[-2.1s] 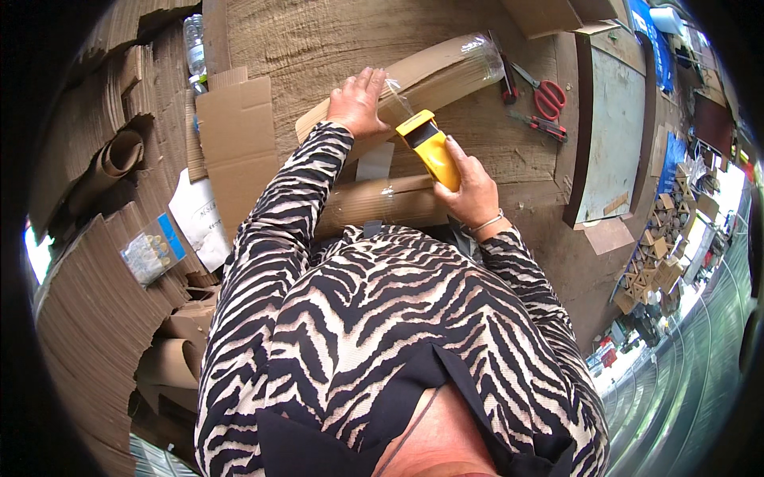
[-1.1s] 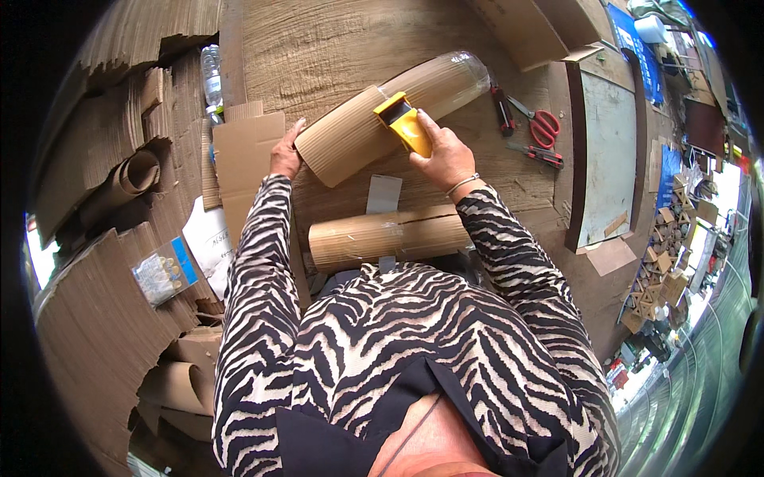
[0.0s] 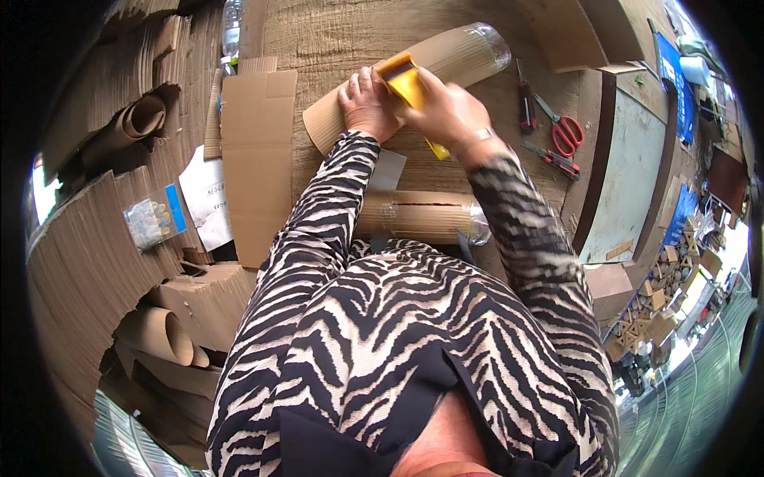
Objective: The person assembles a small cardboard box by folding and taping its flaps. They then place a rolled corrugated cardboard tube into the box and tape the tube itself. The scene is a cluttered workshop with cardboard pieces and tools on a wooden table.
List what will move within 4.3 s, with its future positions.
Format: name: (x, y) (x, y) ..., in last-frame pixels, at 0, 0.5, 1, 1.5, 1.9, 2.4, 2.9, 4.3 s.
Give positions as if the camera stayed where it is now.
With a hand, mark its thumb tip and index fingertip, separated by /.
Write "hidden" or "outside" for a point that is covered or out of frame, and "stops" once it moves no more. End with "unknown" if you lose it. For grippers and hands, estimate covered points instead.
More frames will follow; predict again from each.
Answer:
long corrugated cardboard tube: (408, 81) (407, 78) (385, 43) (387, 51) (370, 25) (364, 15) (364, 12) (338, 117)
yellow tape dispenser: (409, 92) (440, 145) (391, 64) (420, 123) (382, 56) (368, 63) (373, 54) (416, 107)
left hand: (401, 109)/(372, 66) (396, 112)/(367, 62) (365, 69)/(363, 24) (372, 76)/(362, 26) (340, 35)/(339, 0) (349, 42)/outside (342, 31)/outside (206, 159)/(237, 137)
right hand: (411, 109)/(420, 73) (450, 176)/(452, 137) (400, 95)/(407, 54) (430, 161)/(433, 117) (395, 89)/(396, 48) (379, 101)/(384, 53) (384, 81)/(386, 46) (443, 119)/(424, 75)

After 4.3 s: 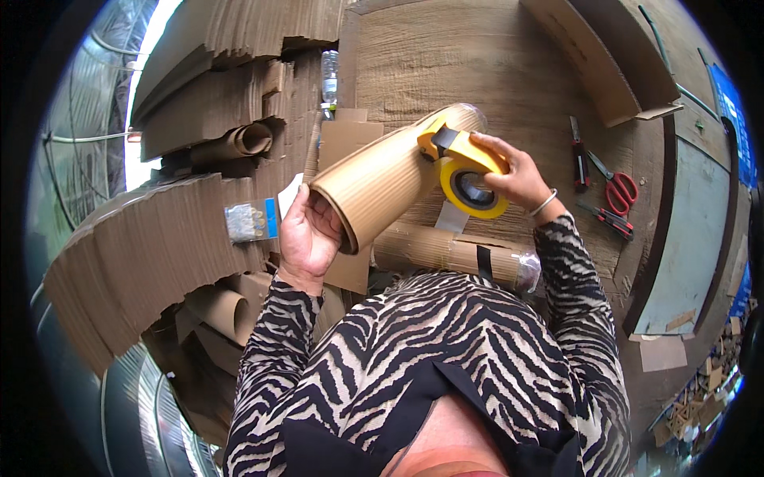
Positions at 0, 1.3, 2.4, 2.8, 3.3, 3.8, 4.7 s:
long corrugated cardboard tube: (400, 171) (425, 187) (420, 197) (397, 200) (392, 205) (375, 199) (357, 211)
yellow tape dispenser: (464, 166) (483, 156) (497, 200) (436, 166) (471, 206) (415, 161) (403, 179)
left hand: (302, 187)/(326, 175) (370, 229)/(367, 190) (362, 268)/(376, 238) (360, 271)/(365, 229) (357, 274)/(354, 242) (362, 277)/(334, 241) (350, 288)/(332, 253)
right hand: (485, 176)/(471, 139) (498, 152)/(470, 125) (521, 214)/(499, 183) (438, 162)/(413, 147) (487, 213)/(465, 189) (419, 155)/(393, 146) (413, 180)/(389, 164)

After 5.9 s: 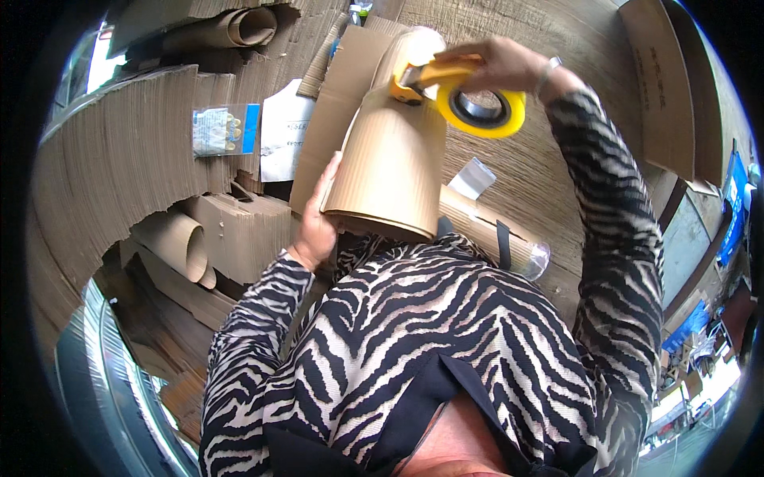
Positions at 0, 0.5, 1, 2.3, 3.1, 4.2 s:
long corrugated cardboard tube: (398, 131) (400, 141) (393, 144) (354, 143) (344, 137) (458, 83)
yellow tape dispenser: (461, 93) (469, 105) (462, 121) (397, 105) (446, 107) (595, 194)
left hand: (342, 197)/(342, 157) (327, 217)/(345, 176) (351, 227)/(344, 193) (313, 232)/(323, 188) (325, 224)/(302, 190) (384, 68)/(394, 59)
right hand: (467, 85)/(441, 59) (472, 101)/(441, 77) (475, 126)/(448, 93) (391, 104)/(366, 83) (445, 108)/(431, 88) (600, 213)/(622, 188)

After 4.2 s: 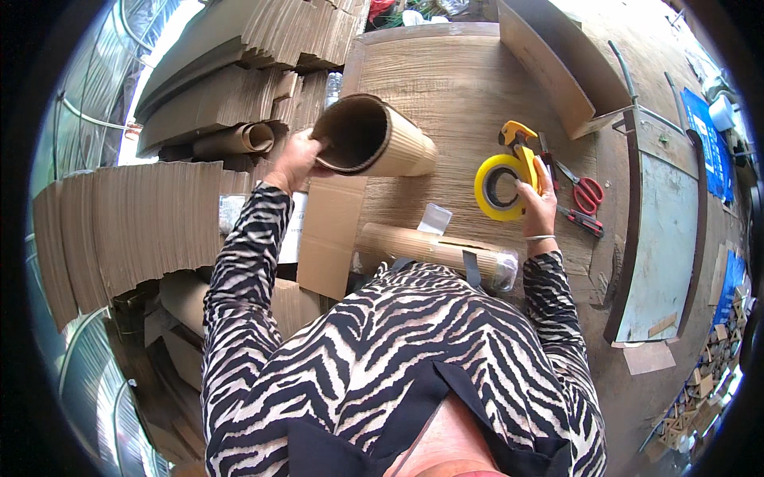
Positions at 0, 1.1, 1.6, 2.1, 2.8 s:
long corrugated cardboard tube: (384, 143) (410, 216) (407, 221) (407, 221) (401, 219)
yellow tape dispenser: (511, 173) (468, 189) (446, 214) (464, 226) (454, 231)
left hand: (326, 137)/(334, 134) (370, 237)/(388, 231) (367, 180)/(398, 188) (327, 177)/(329, 171) (358, 281)/(371, 265)
right hand: (519, 183)/(534, 157) (487, 214)/(494, 162) (466, 246)/(453, 202) (490, 248)/(475, 204) (477, 235)/(456, 199)

